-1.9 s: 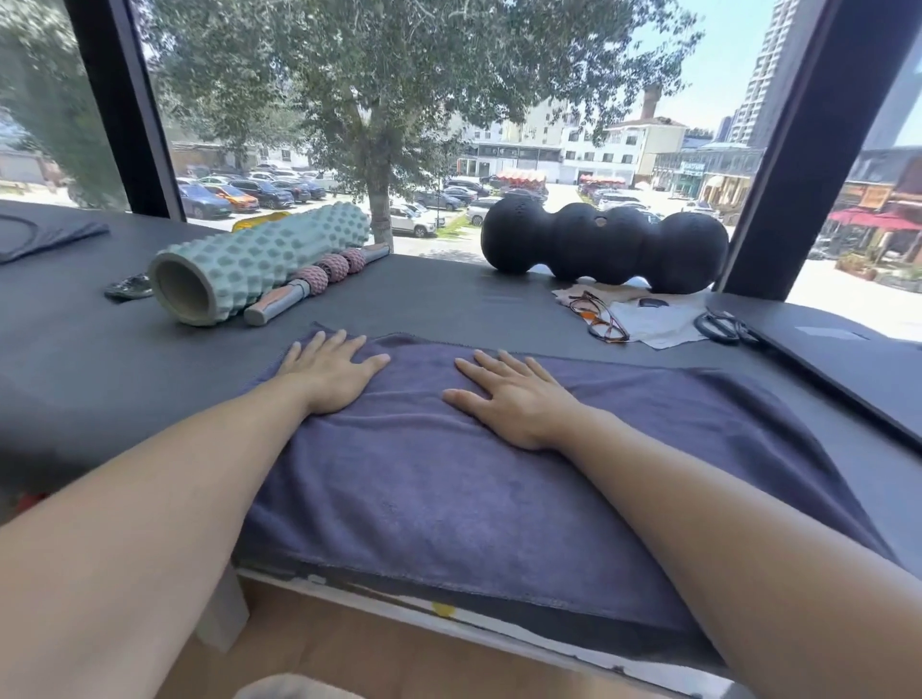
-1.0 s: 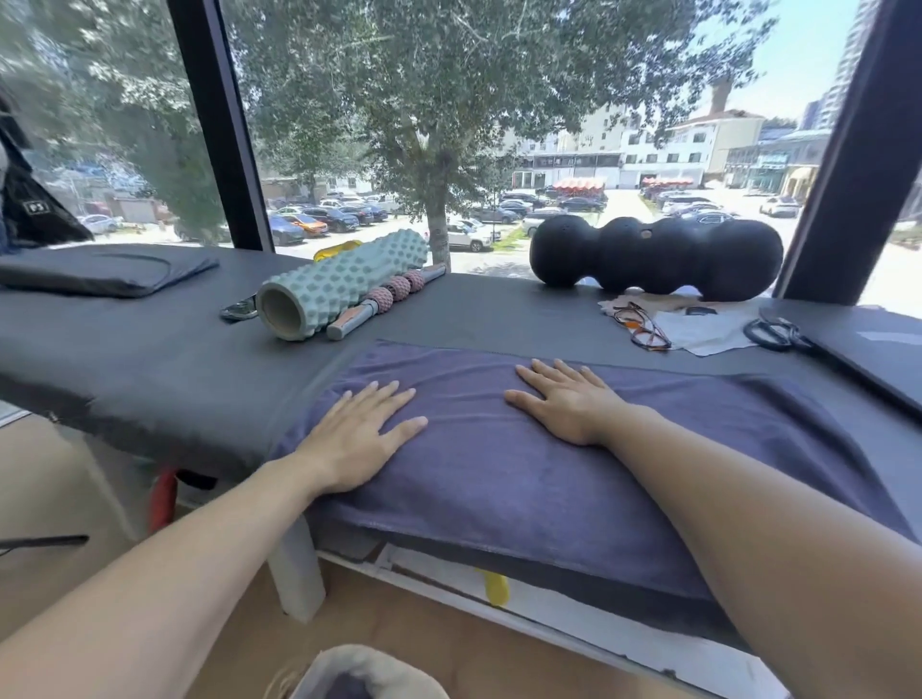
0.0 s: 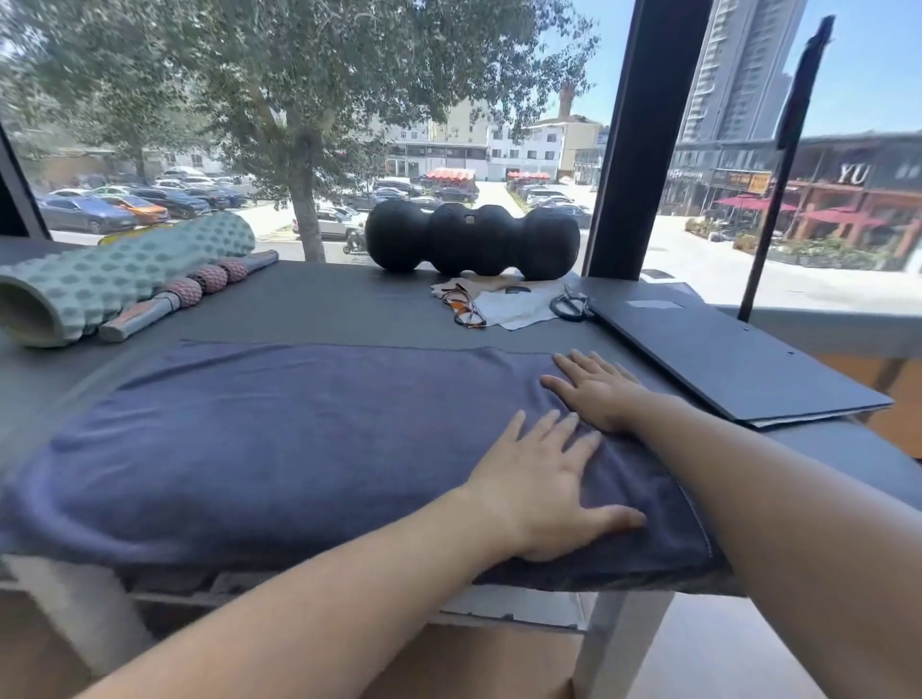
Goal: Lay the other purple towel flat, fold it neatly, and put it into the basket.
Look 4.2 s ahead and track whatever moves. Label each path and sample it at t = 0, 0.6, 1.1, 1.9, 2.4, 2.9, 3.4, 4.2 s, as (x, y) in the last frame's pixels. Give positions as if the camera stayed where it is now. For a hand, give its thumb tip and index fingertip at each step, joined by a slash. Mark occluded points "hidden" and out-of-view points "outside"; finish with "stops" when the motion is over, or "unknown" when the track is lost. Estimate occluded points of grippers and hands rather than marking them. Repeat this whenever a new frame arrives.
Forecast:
purple towel: (375, 454) (375, 445) (457, 442) (394, 439) (333, 455) (319, 464) (317, 466) (379, 482)
left hand: (637, 509)/(594, 422) (637, 532)/(652, 473) unknown
right hand: (545, 378)/(558, 352) (581, 360)/(607, 359) (687, 334)/(671, 335) (431, 259)/(424, 251) (305, 271)/(309, 266) (279, 335)/(286, 337) (257, 346)/(280, 345) (473, 384)/(444, 381)

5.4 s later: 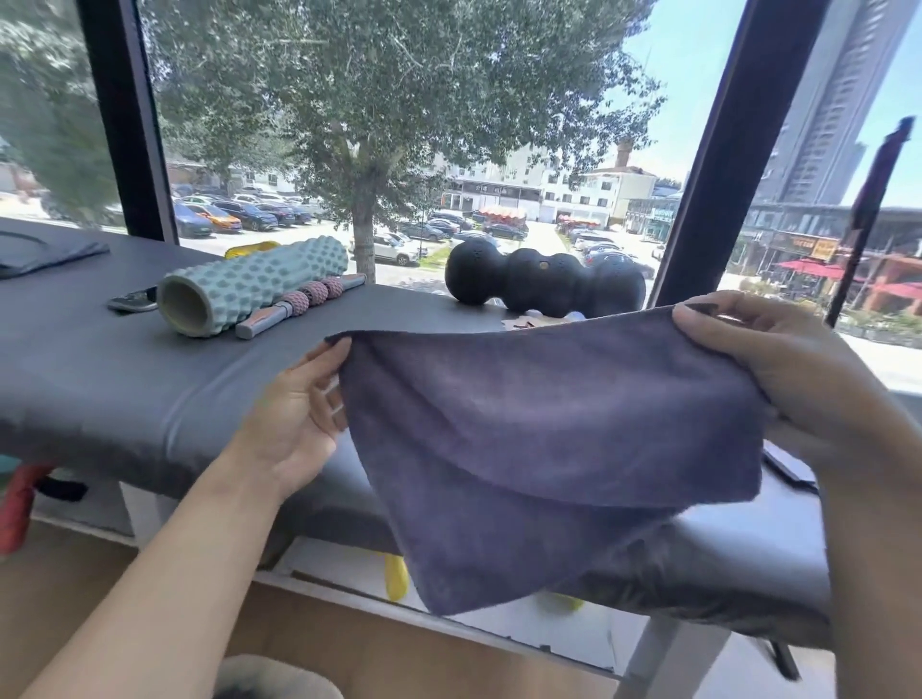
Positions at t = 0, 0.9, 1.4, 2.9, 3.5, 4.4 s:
purple towel: (540, 447) (500, 481) (506, 476) (495, 474) (495, 454) (505, 451)
left hand: (350, 346)/(356, 340) (391, 365)/(394, 358) (410, 376)/(408, 335) (474, 455)/(458, 421) (450, 556)/(464, 482) (369, 427)/(374, 449)
right hand: (671, 313)/(676, 322) (598, 371)/(606, 379) (587, 407)/(595, 373) (527, 445)/(539, 415) (471, 579)/(460, 475) (635, 428)/(640, 451)

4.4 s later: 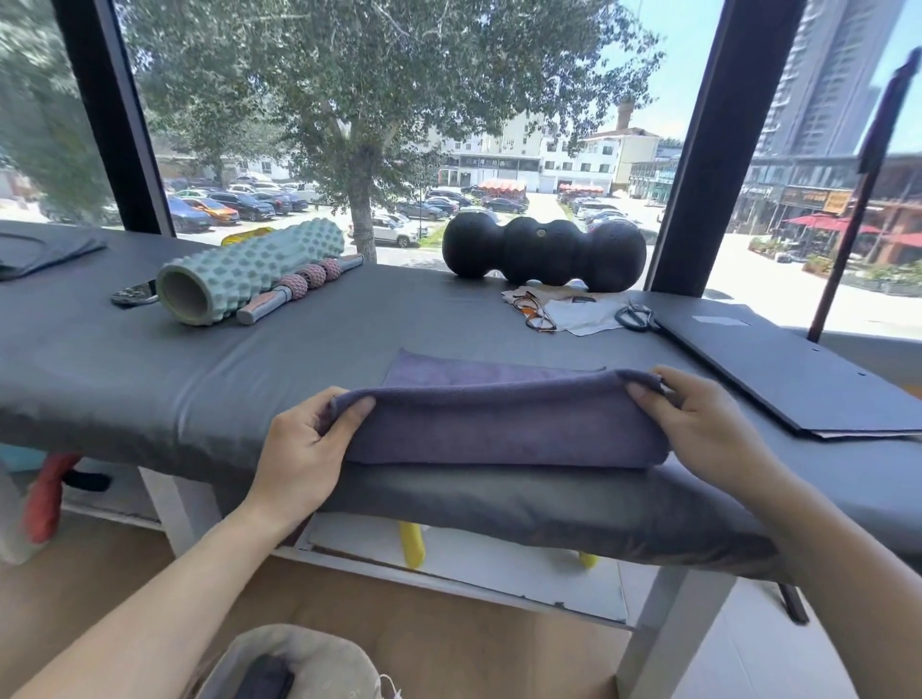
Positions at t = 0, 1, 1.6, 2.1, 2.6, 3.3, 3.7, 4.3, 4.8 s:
left hand: (369, 399)/(376, 420) (432, 395)/(394, 339) (397, 417)/(393, 346) (394, 370)/(393, 341) (408, 365)/(385, 345) (478, 402)/(453, 366) (487, 413)/(454, 365) (485, 396)/(475, 368) (472, 392)/(438, 363)
right hand: (633, 386)/(639, 408) (611, 393)/(614, 380) (620, 390)/(620, 375) (628, 369)/(636, 379) (621, 382)/(634, 385) (529, 395)/(544, 370) (564, 391)/(593, 371) (498, 404)/(505, 371) (574, 395)/(594, 376)

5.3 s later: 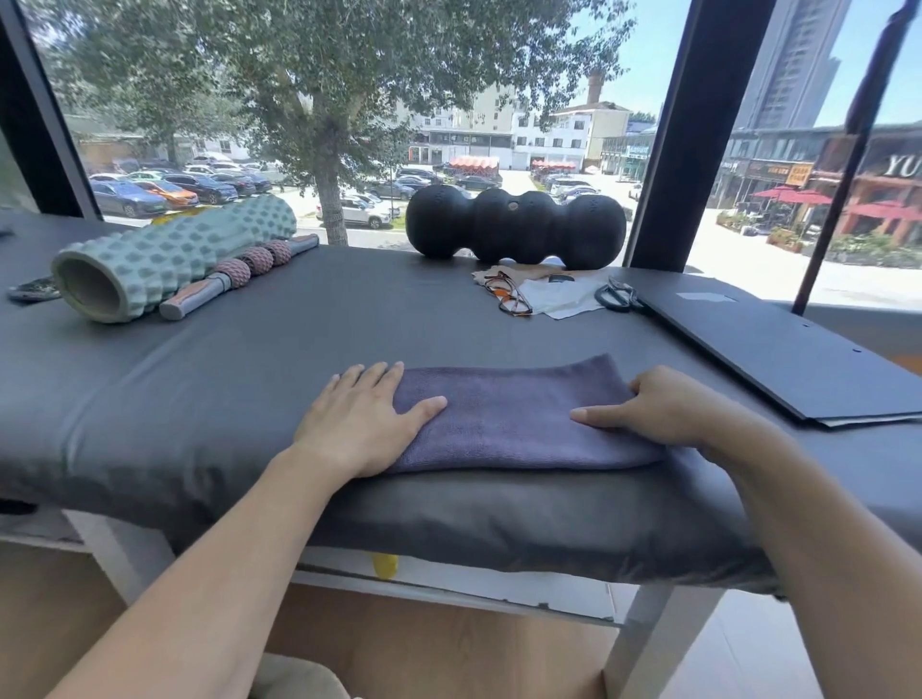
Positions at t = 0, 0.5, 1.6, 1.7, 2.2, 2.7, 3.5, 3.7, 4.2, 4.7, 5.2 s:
purple towel: (501, 418) (535, 420) (475, 403) (474, 404) (479, 415) (499, 434) (494, 421) (499, 413) (482, 400) (482, 427) (482, 421)
left hand: (439, 393)/(396, 358) (469, 390)/(471, 365) (400, 371)/(396, 346) (399, 373)/(393, 347) (393, 380)/(403, 352) (487, 405)/(477, 360) (521, 473)/(465, 367) (495, 383)/(441, 330) (450, 348)/(454, 348) (440, 457)/(426, 428) (443, 448)/(415, 438)
right hand: (572, 413)/(635, 425) (589, 327)/(591, 319) (421, 465)/(446, 442) (425, 476)/(453, 463) (403, 518)/(434, 504) (520, 371)/(515, 353) (498, 440)/(547, 438) (516, 386)/(543, 365) (516, 356)/(501, 364) (540, 436)/(534, 421) (525, 454)/(558, 425)

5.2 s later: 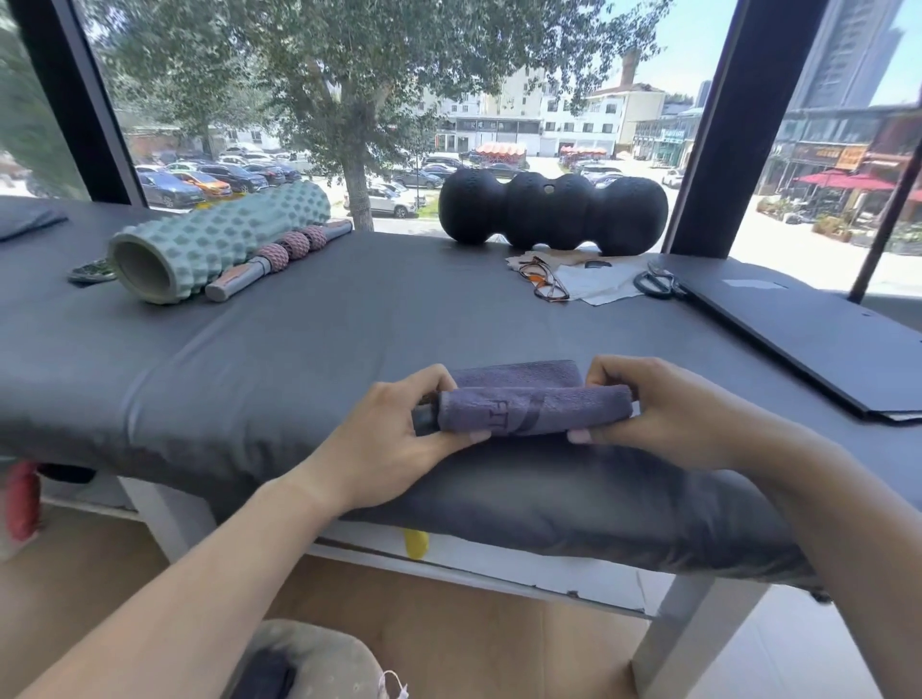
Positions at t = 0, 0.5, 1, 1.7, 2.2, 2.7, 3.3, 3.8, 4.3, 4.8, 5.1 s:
purple towel: (526, 404) (517, 390) (517, 393) (519, 394) (524, 406) (528, 411) (526, 418) (503, 427) (522, 420) (482, 498) (335, 602)
left hand: (487, 430)/(458, 419) (469, 375)/(443, 379) (482, 395)/(451, 381) (511, 414)/(498, 365) (517, 424)/(503, 352) (510, 392)/(501, 391) (511, 402)/(494, 393) (505, 422)/(467, 379) (507, 415)/(471, 379) (510, 509)/(448, 453) (380, 559)/(383, 486)
right hand: (569, 439)/(603, 410) (550, 375)/(561, 352) (559, 397)/(555, 385) (528, 415)/(523, 349) (542, 422)/(531, 376) (544, 372)/(533, 353) (534, 359)/(506, 356) (522, 397)/(522, 363) (563, 373)/(602, 406) (481, 415)/(506, 417) (366, 497)/(369, 439)

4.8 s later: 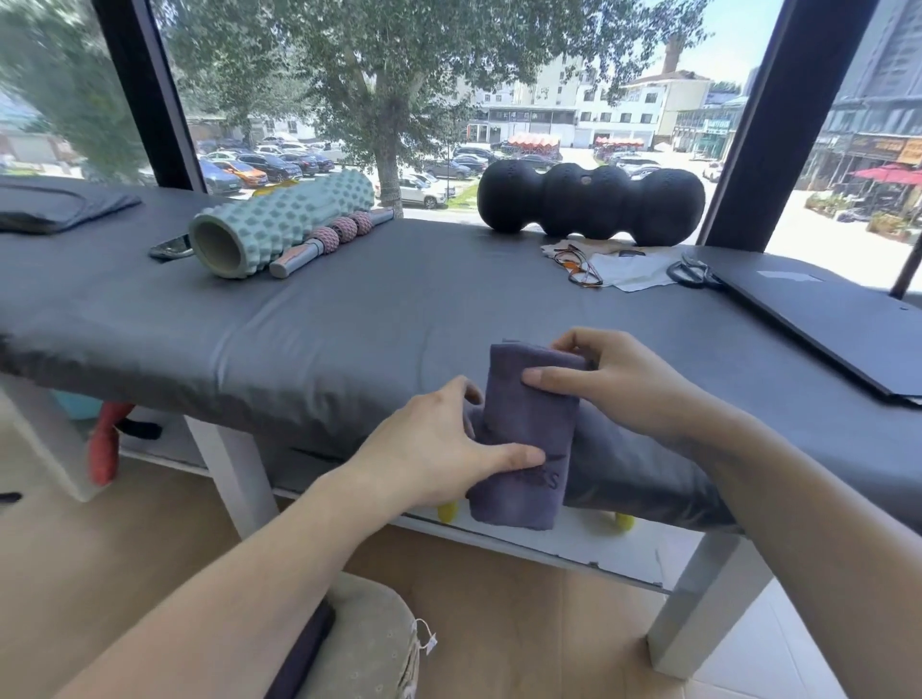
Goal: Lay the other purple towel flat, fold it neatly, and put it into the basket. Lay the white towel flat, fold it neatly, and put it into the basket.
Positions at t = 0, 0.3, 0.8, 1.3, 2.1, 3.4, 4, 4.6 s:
purple towel: (527, 435) (418, 493) (215, 598) (187, 640) (319, 652) (309, 643) (290, 661) hidden
white towel: hidden outside outside outside outside outside outside (170, 677)
left hand: (549, 451)/(493, 408) (439, 483)/(441, 427) (269, 635)/(277, 587) (234, 648)/(220, 619) (221, 609)/(218, 576) (205, 623)/(195, 596) outside/(128, 687) (187, 624)/(164, 637)
right hand: (524, 375)/(545, 379) (429, 431)/(431, 386) (288, 508)/(286, 493) (218, 632)/(226, 606) (341, 644)/(352, 640) (286, 672)/(311, 615) outside (193, 592)/(206, 605)

